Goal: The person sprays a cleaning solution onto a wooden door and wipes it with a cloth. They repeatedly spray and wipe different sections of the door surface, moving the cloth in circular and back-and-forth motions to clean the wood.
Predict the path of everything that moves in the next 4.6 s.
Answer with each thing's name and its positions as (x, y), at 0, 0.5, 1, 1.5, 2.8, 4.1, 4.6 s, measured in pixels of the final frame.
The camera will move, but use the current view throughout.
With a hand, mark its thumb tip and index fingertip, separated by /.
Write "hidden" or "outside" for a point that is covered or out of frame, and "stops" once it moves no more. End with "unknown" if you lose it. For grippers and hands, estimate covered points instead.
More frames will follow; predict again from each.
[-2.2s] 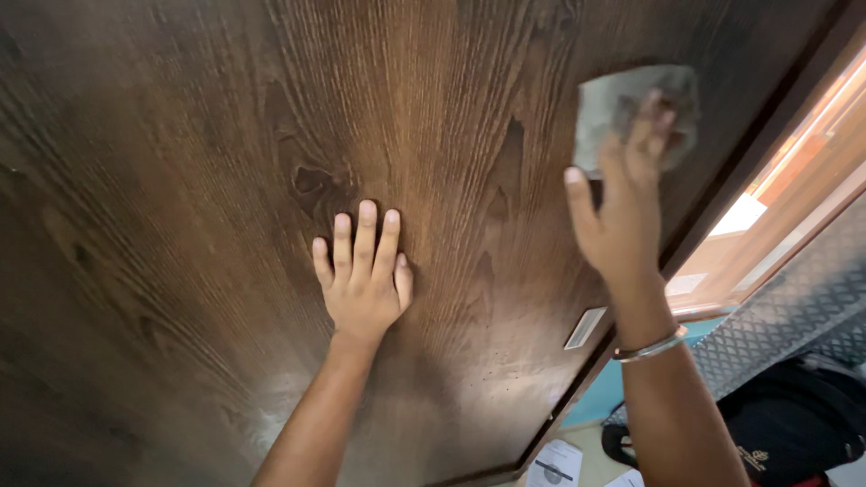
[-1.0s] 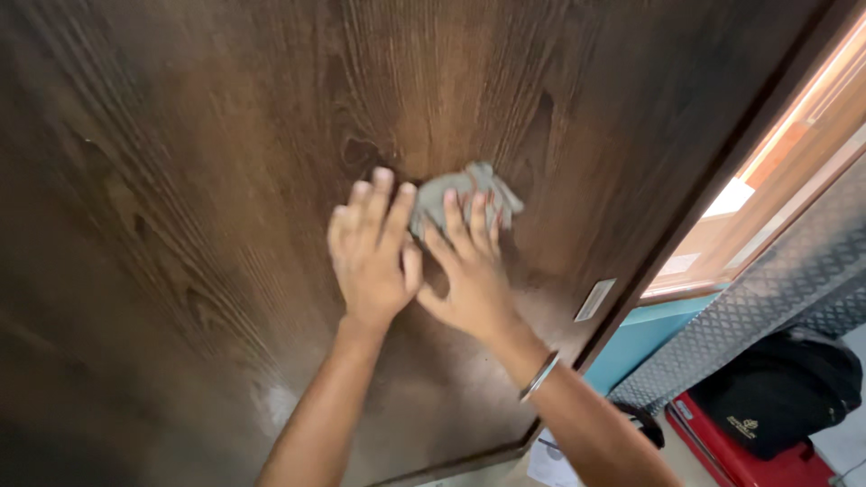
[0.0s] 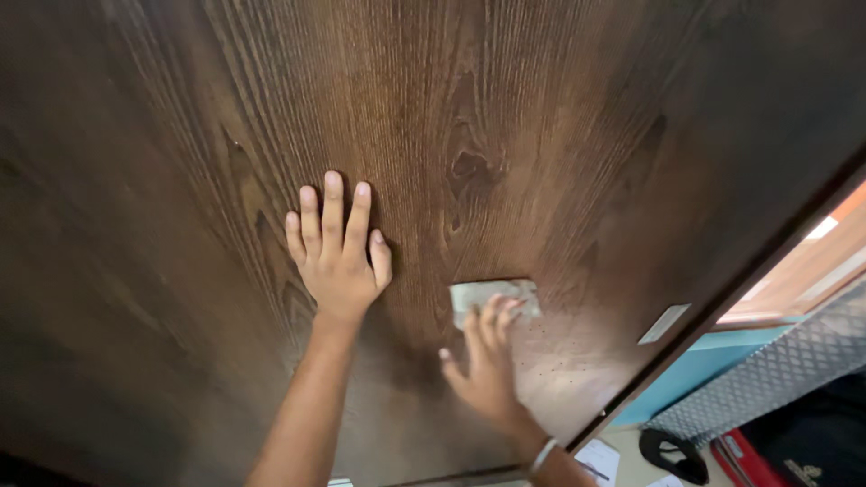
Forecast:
grey cleaning cloth: (494, 300) (465, 199) (641, 236) (475, 249) (542, 205) (454, 163) (560, 244)
left hand: (373, 230)/(362, 184) (363, 230)/(352, 185) (364, 227)/(352, 180) (354, 242)/(353, 197) (309, 244)/(278, 210) (326, 260)/(314, 218) (322, 258)/(312, 215)
right hand: (445, 353)/(473, 307) (422, 271)/(432, 206) (557, 266)/(626, 223) (415, 305)/(445, 249) (469, 240)/(517, 194) (398, 229)/(411, 170) (489, 275)/(534, 236)

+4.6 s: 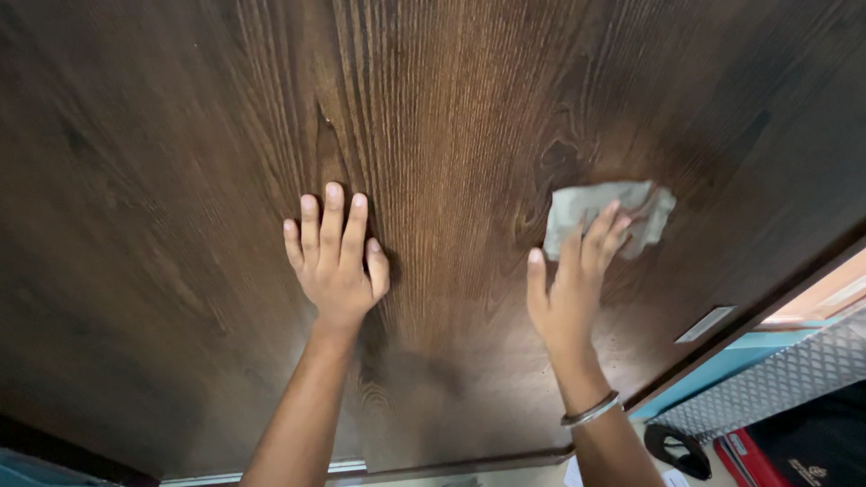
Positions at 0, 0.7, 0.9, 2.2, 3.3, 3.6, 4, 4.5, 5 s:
grey cleaning cloth: (609, 219) (445, 259) (425, 210) (555, 299) (370, 245) (326, 146) (468, 143) (315, 236) (365, 121)
left hand: (368, 238)/(359, 195) (359, 245)/(337, 209) (357, 246)/(339, 208) (352, 251)/(330, 210) (397, 277)/(365, 235) (386, 182)/(322, 130) (513, 195)/(489, 130) (361, 253)/(310, 219) (437, 154)/(371, 94)
right hand: (535, 253)/(580, 213) (404, 322)/(410, 270) (392, 272)/(382, 230) (499, 326)/(532, 297) (510, 233)/(548, 168) (516, 245)/(576, 174) (520, 246)/(567, 181) (522, 261)/(559, 191) (525, 254)/(565, 190)

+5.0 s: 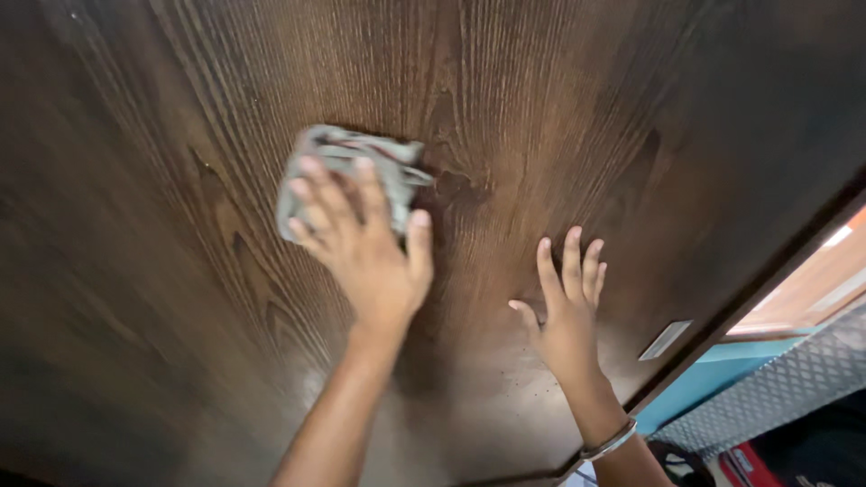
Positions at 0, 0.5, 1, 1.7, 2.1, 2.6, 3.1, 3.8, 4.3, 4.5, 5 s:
grey cleaning cloth: (352, 183) (388, 329) (322, 211) (400, 132) (531, 215) (344, 217) (548, 187) (421, 272) (413, 209) (508, 180) (592, 230)
left hand: (419, 211)/(358, 159) (412, 354)/(399, 318) (395, 228)/(327, 186) (482, 166)/(407, 109) (573, 254)/(563, 202) (405, 227)/(343, 195) (588, 232)/(580, 176) (459, 293)/(435, 259) (489, 217)/(418, 179) (570, 213)/(521, 161) (623, 264)/(620, 220)
right hand: (509, 300)/(544, 240) (532, 293)/(573, 227) (576, 260)/(630, 186) (578, 258)/(621, 186) (577, 263)/(616, 183) (627, 252)/(674, 172) (636, 250)/(687, 174) (645, 263)/(675, 191) (639, 264)/(674, 196) (653, 255)/(686, 186) (667, 244)/(693, 186)

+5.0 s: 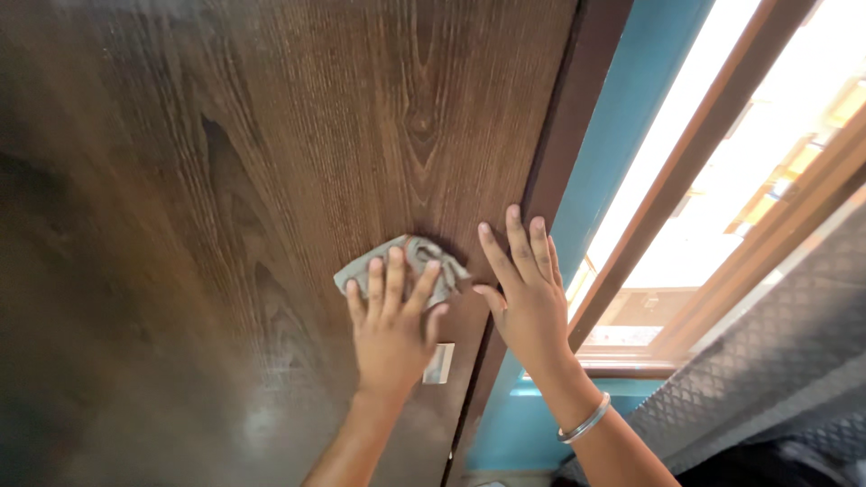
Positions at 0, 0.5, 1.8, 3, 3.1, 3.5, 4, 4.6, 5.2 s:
grey cleaning cloth: (403, 271) (388, 168) (300, 200) outside outside (120, 256) outside (24, 207) (29, 290)
left hand: (438, 308)/(430, 262) (450, 204)/(413, 146) (355, 250)/(331, 187) (54, 217)/outside (61, 249)/outside (195, 277)/(143, 232) (38, 284)/outside (110, 244)/(53, 183) (106, 320)/(61, 270)
right hand: (475, 289)/(483, 229) (476, 281)/(504, 218) (472, 284)/(523, 218) (293, 294)/(312, 229) (295, 292)/(309, 229) (300, 294)/(320, 236) (273, 311)/(315, 251) (288, 336)/(321, 277) (289, 347)/(319, 291)

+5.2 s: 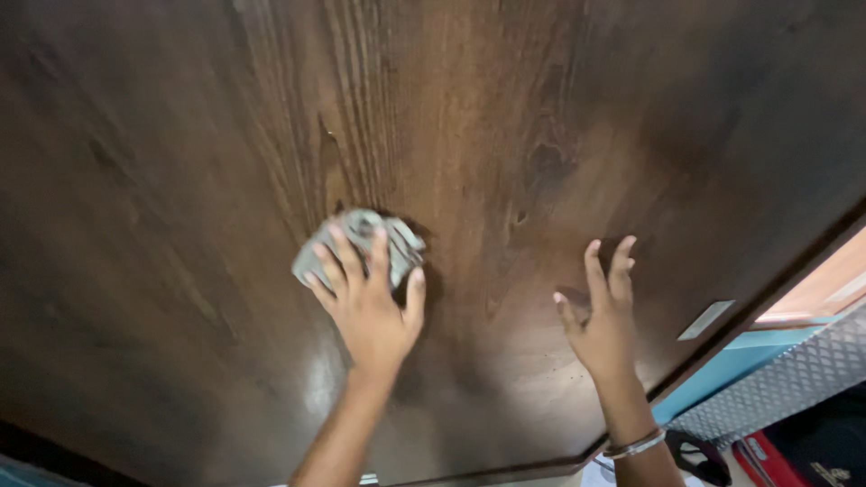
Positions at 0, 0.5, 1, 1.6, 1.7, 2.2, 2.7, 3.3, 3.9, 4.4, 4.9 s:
grey cleaning cloth: (359, 249) (472, 264) (458, 199) (498, 229) (519, 201) (614, 238) (533, 298) (494, 424) (574, 478) outside outside
left hand: (419, 273)/(381, 230) (517, 298)/(505, 254) (528, 232)/(477, 179) (543, 258)/(522, 216) (578, 231)/(543, 184) (612, 272)/(651, 233) (499, 334)/(528, 297) (483, 424)/(491, 405) (542, 450)/(558, 443) outside outside
right hand: (554, 295)/(594, 243) (580, 293)/(625, 240) (630, 267)/(707, 202) (640, 273)/(676, 216) (643, 275)/(676, 219) (638, 299)/(653, 253) (564, 343)/(581, 295) (511, 435)/(507, 424) outside/(602, 471) outside outside

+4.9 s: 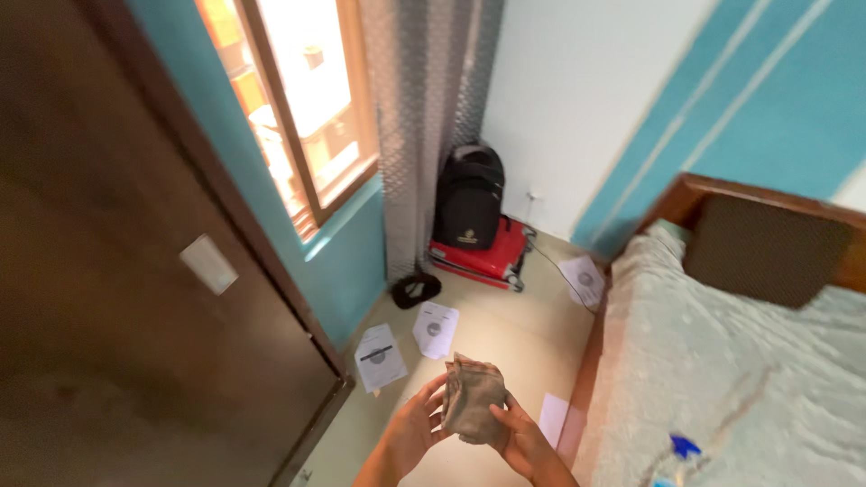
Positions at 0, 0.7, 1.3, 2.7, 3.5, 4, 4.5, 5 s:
grey cleaning cloth: (474, 400) (608, 444) outside outside outside (682, 474) (528, 434) (385, 479)
clear spray bottle with blue nozzle: (673, 467) (673, 467) (673, 467) outside outside (653, 444) (497, 433) outside
left hand: (426, 387)/(449, 375) (551, 372)/(566, 386) (674, 469)/(680, 484) outside outside outside/(664, 449) (518, 440)/(489, 391) outside/(303, 486)
right hand: (495, 404)/(485, 383) (621, 458)/(619, 445) outside outside outside outside/(686, 470) (535, 456)/(512, 424) outside/(377, 475)

